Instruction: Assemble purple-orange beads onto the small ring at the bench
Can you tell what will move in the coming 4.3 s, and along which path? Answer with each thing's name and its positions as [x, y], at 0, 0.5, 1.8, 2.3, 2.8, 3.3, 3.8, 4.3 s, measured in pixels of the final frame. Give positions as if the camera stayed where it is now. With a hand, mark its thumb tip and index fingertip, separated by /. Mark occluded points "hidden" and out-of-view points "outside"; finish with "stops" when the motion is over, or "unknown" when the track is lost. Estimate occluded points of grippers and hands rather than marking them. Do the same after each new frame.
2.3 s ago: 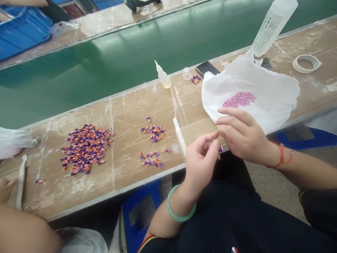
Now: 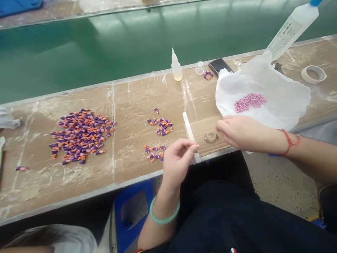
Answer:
purple-orange bead piece: [197, 145] [197, 153] [213, 163] [216, 162] [213, 159] [212, 157] hidden hidden
left hand: [198, 145]/[197, 148] [197, 152]/[197, 154] [216, 170]/[210, 164] [217, 168]/[213, 164] [215, 165]/[210, 161] [209, 161]/[213, 161] [169, 151]/[170, 152] [154, 127]/[153, 125]
right hand: [222, 132]/[227, 137] [224, 130]/[224, 137] [224, 162]/[232, 166] [222, 161]/[229, 168] [217, 158]/[227, 163] [223, 152]/[216, 152] [250, 128]/[244, 129] [259, 121]/[254, 121]

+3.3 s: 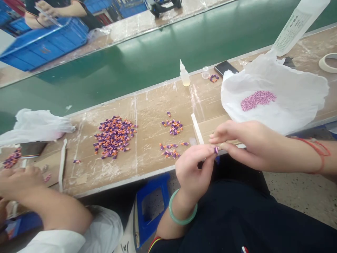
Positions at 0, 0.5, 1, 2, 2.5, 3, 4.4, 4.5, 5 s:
purple-orange bead piece: hidden hidden hidden [169, 134] [206, 150] [247, 137] [249, 142] [239, 143] [203, 147]
left hand: [214, 154]/[216, 152] [180, 148]/[181, 149] [167, 127]/[166, 126] [171, 135]/[167, 134] [205, 146]/[202, 149] [249, 134]/[251, 136] [247, 142]/[249, 147] [242, 137]/[244, 143] [204, 146]/[202, 146]
right hand: [224, 144]/[218, 144] [255, 123]/[248, 125] [266, 116]/[262, 117] [255, 108]/[257, 109] [255, 107]/[256, 110] [255, 129]/[258, 135] [252, 142]/[257, 146] [256, 141]/[260, 148] [226, 131]/[231, 134]

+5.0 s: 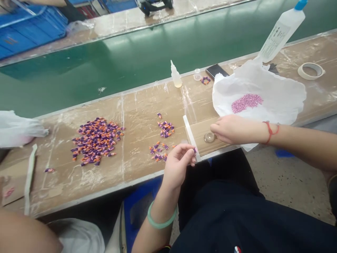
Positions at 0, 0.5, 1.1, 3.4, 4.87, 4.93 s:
purple-orange bead piece: [194, 150] [197, 152] [208, 153] [220, 155] [197, 155] [178, 149]
left hand: [195, 149]/[194, 149] [197, 152]/[196, 152] [210, 159]/[206, 155] [220, 163]/[216, 162] [192, 154]/[193, 155] [178, 152]/[178, 153]
right hand: [217, 133]/[222, 136] [216, 134]/[220, 136] [216, 152]/[220, 154] [225, 160]/[217, 158] unknown

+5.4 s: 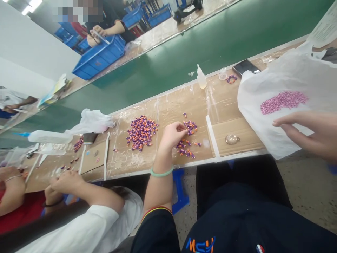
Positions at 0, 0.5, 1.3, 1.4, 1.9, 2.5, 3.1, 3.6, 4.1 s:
purple-orange bead piece: hidden [188, 131] [210, 145] [220, 145] [264, 142] [260, 148] [234, 149] [219, 149] [219, 148]
left hand: [186, 131]/[186, 131] [187, 132]/[185, 131] [208, 145]/[209, 147] [219, 144]/[221, 146] [264, 139]/[267, 143] [258, 144]/[257, 151] [259, 147]/[254, 152] [220, 151]/[217, 150] [220, 149]/[217, 149]
right hand: [286, 126]/[279, 127] [291, 110]/[286, 112] [285, 108]/[286, 111] [286, 110]/[288, 114] [275, 136]/[270, 142] [270, 140]/[274, 147] [267, 148]/[271, 154] [238, 135]/[244, 139] [237, 135]/[243, 137]

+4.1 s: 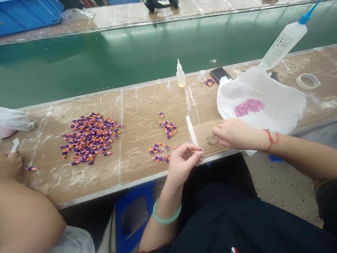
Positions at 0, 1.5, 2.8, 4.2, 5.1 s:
purple-orange bead piece: [202, 150] [219, 157] hidden hidden hidden
purple-orange bead piece: hidden hidden hidden [200, 155] [205, 150]
left hand: [204, 152]/[200, 152] [220, 164]/[216, 160] [165, 141]/[167, 141] [199, 157]/[197, 158] [204, 152]/[203, 151]
right hand: [217, 137]/[223, 139] [224, 156]/[228, 162] [244, 124]/[239, 126] [241, 116]/[244, 118] [246, 114]/[253, 113]

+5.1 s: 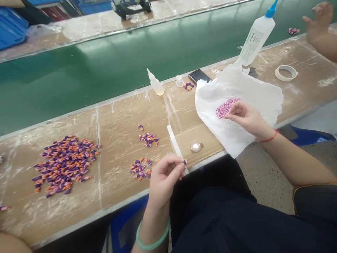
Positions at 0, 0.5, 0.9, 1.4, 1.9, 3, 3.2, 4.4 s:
purple-orange bead piece: [185, 162] [212, 147] [208, 150] [203, 154] [201, 158] [183, 160] [183, 160] [183, 170]
left hand: [184, 164]/[183, 163] [211, 148]/[213, 148] [206, 151]/[211, 157] [203, 153]/[201, 157] [202, 157]/[200, 160] [184, 161]/[182, 160] [184, 161]/[182, 160] [183, 177]/[179, 173]
right hand: [226, 117]/[232, 114] [218, 142]/[220, 146] [216, 147]/[215, 152] [206, 152]/[212, 158] [205, 156]/[209, 161] [200, 145]/[206, 145] [199, 146]/[206, 144] [188, 172]/[193, 176]

